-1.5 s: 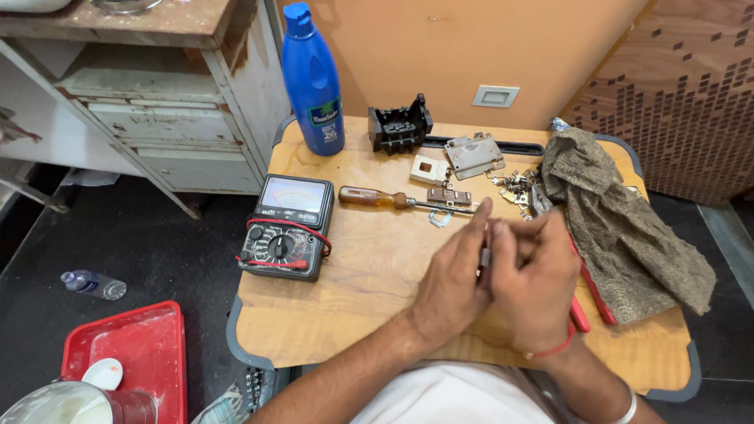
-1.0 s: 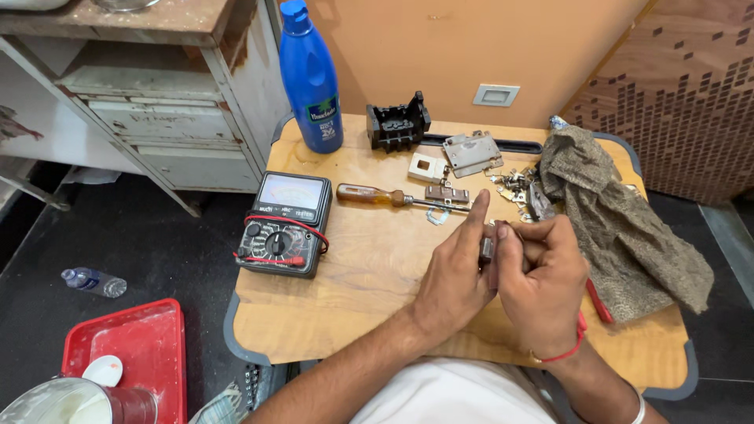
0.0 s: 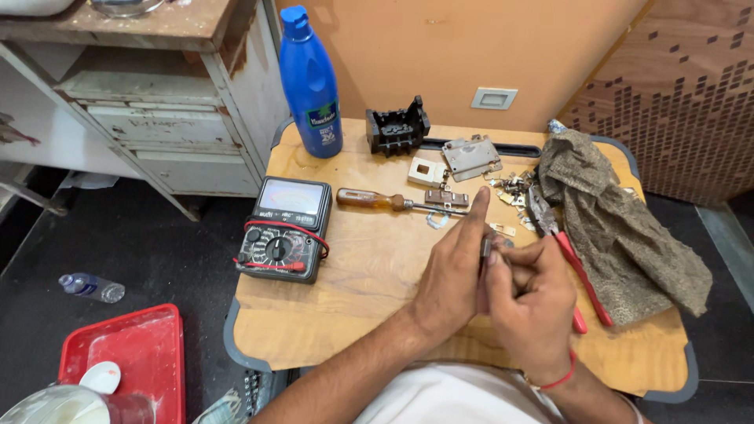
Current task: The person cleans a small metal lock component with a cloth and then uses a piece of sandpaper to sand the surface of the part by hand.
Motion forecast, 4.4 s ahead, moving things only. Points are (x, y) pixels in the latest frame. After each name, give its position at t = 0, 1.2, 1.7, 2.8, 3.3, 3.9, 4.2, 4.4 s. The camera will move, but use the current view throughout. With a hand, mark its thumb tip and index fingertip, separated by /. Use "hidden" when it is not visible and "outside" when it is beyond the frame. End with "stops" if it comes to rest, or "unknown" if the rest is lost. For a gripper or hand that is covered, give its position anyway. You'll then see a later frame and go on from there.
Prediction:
small metal lock component: (485, 249) (472, 243) (442, 249) stops
reddish sandpaper piece: (483, 289) (478, 275) (492, 251) (459, 251) (448, 251) (450, 249) (451, 251) (451, 265)
left hand: (492, 258)/(479, 186) (483, 254)/(470, 200) (456, 253)/(449, 240) (438, 257)/(434, 234) (428, 252)/(438, 231) stops
right hand: (496, 250)/(512, 255) (482, 244)/(495, 248) (497, 227)/(503, 228) (462, 227)/(460, 227) (452, 226)/(456, 231) stops

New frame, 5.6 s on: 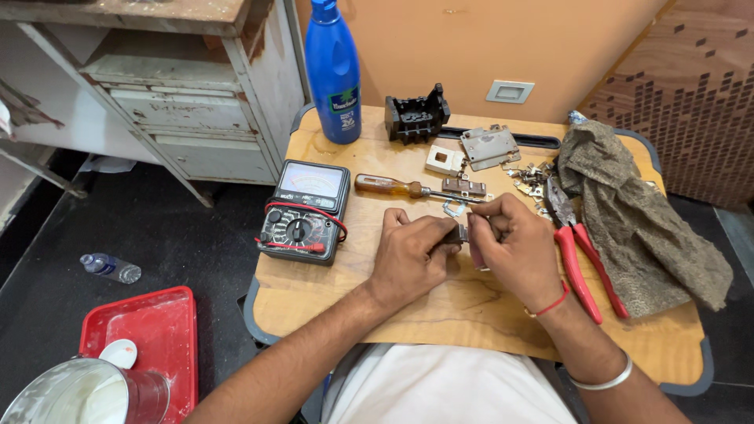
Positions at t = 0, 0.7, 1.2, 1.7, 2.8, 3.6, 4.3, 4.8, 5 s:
small metal lock component: (456, 234) (455, 237) (458, 241) (475, 263) (496, 243) (500, 221) hidden hidden hidden
reddish sandpaper piece: (476, 250) (472, 257) (475, 261) (506, 237) (535, 230) hidden hidden hidden hidden
dirty grey-brown cloth: (633, 221) (633, 221) (633, 221) (633, 221) (687, 198) (570, 231) (488, 220) (527, 194) (539, 199)
left hand: (449, 247)/(455, 229) (443, 249)/(451, 228) (447, 250)/(455, 233) (450, 264)/(468, 252) (495, 253)/(506, 235) (495, 231)/(489, 197) (495, 248)/(489, 226) (531, 248)/(448, 140) (541, 258)/(504, 180)
right hand: (475, 220)/(478, 223) (468, 225)/(473, 225) (474, 228)/(478, 226) (515, 181)/(520, 182) (727, 169)/(743, 156) (592, 209)/(581, 196) (520, 248)/(501, 231) (591, 145)/(581, 130) (592, 124)/(561, 137)

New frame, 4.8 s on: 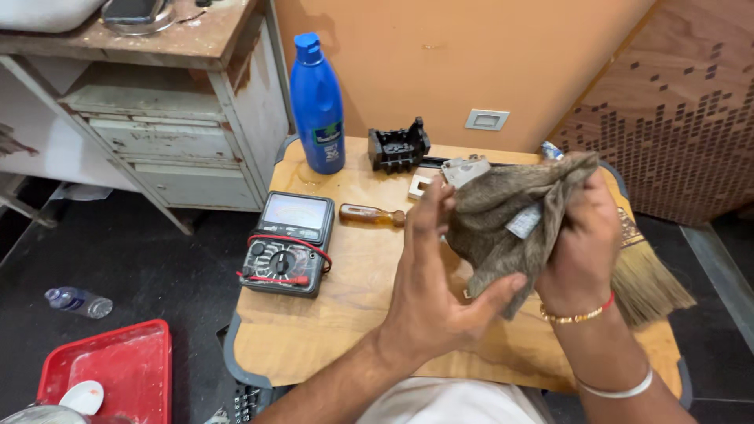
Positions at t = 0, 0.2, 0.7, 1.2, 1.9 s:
dirty grey-brown cloth: (512, 226) (523, 231) (506, 242) (505, 236) (532, 281)
left hand: (518, 279)/(437, 178) (527, 286)/(490, 210) (501, 274)/(505, 229) (490, 248)/(487, 220) (547, 314)/(522, 303)
right hand: (568, 178)/(559, 164) (568, 158)/(541, 170) (526, 200)/(512, 191) (502, 234)/(528, 210) (586, 221)/(537, 247)

